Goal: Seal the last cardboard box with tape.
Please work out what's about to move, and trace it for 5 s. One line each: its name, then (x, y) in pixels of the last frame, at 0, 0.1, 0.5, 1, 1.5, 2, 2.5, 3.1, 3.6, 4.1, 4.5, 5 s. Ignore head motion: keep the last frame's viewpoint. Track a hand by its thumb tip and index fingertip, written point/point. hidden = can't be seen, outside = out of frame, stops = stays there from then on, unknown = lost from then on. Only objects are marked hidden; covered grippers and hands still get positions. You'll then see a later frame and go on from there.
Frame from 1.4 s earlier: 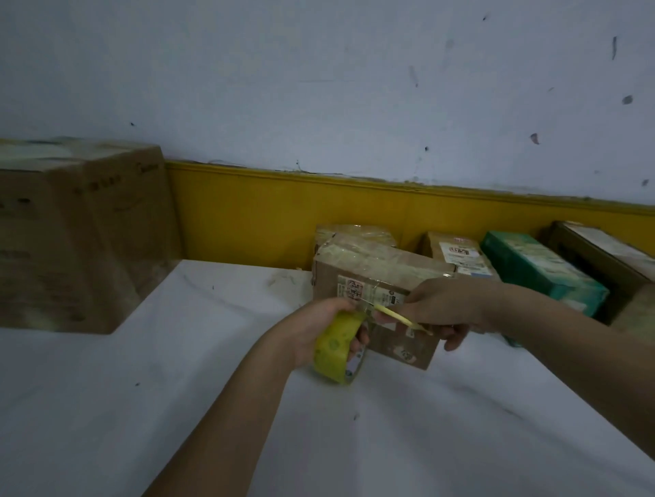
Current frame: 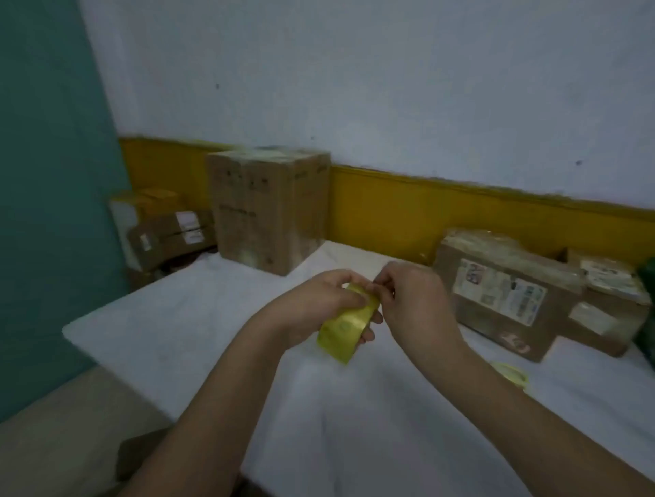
yellow tape roll: (347, 326) (304, 356) outside outside outside hidden hidden hidden hidden hidden hidden hidden
medium cardboard box with red-stamped label: (504, 297) (504, 297) (504, 297) (504, 297) (504, 297) (504, 297) (495, 294) (498, 290) (548, 274) (474, 235) (401, 258) (414, 260)
small taped cardboard box: (484, 239) (484, 239) (484, 239) (484, 239) (484, 239) (484, 239) (484, 239) (484, 239) (484, 239) (484, 239) (484, 239) (493, 252)
left hand: (366, 300)/(373, 295) (322, 315)/(325, 299) (208, 430)/(201, 376) (210, 423)/(205, 387) (217, 408)/(186, 379) (407, 298)/(401, 272) (438, 238)/(438, 256) (498, 272)/(448, 239) (508, 237)/(479, 192) (458, 217)/(439, 196) (390, 231)/(389, 242) (400, 240)/(401, 247)
right hand: (376, 283)/(373, 288) (329, 297)/(330, 303) (213, 402)/(226, 413) (216, 415)/(226, 421) (225, 408)/(252, 360) (491, 272)/(499, 250) (509, 286)/(508, 257) (507, 287)/(507, 255) (555, 278)/(572, 234) (498, 268)/(488, 252) (478, 267)/(499, 237) (503, 226)/(527, 240)

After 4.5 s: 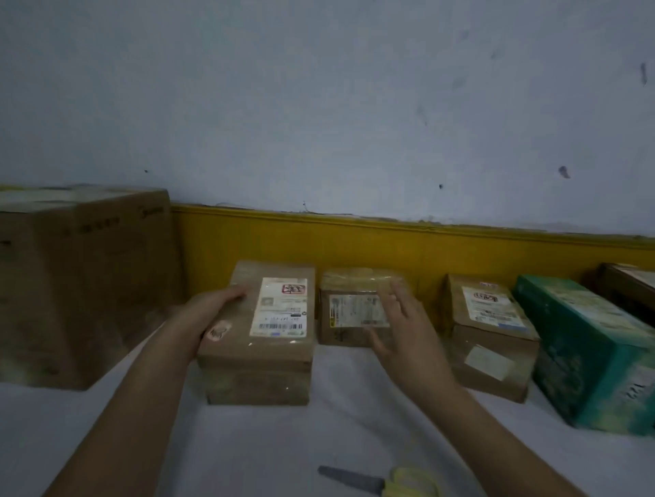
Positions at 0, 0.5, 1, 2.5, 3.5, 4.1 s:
medium cardboard box with red-stamped label: (262, 330) (285, 326) (340, 322) (335, 327) stops
small taped cardboard box: (358, 307) (379, 296) (418, 344) (424, 313) stops
large printed cardboard box: (82, 285) (82, 285) (82, 285) (69, 323) (230, 302) (236, 295)
left hand: (249, 290)/(252, 302) (269, 296)/(272, 304) (327, 289)/(327, 303) outside (169, 270)/(136, 253) (180, 270)/(146, 248)
right hand: (362, 323)/(380, 280) (385, 262)/(411, 276) (415, 306)/(426, 326) (85, 196)/(109, 185) (241, 277)/(252, 212) (254, 262)/(272, 197)

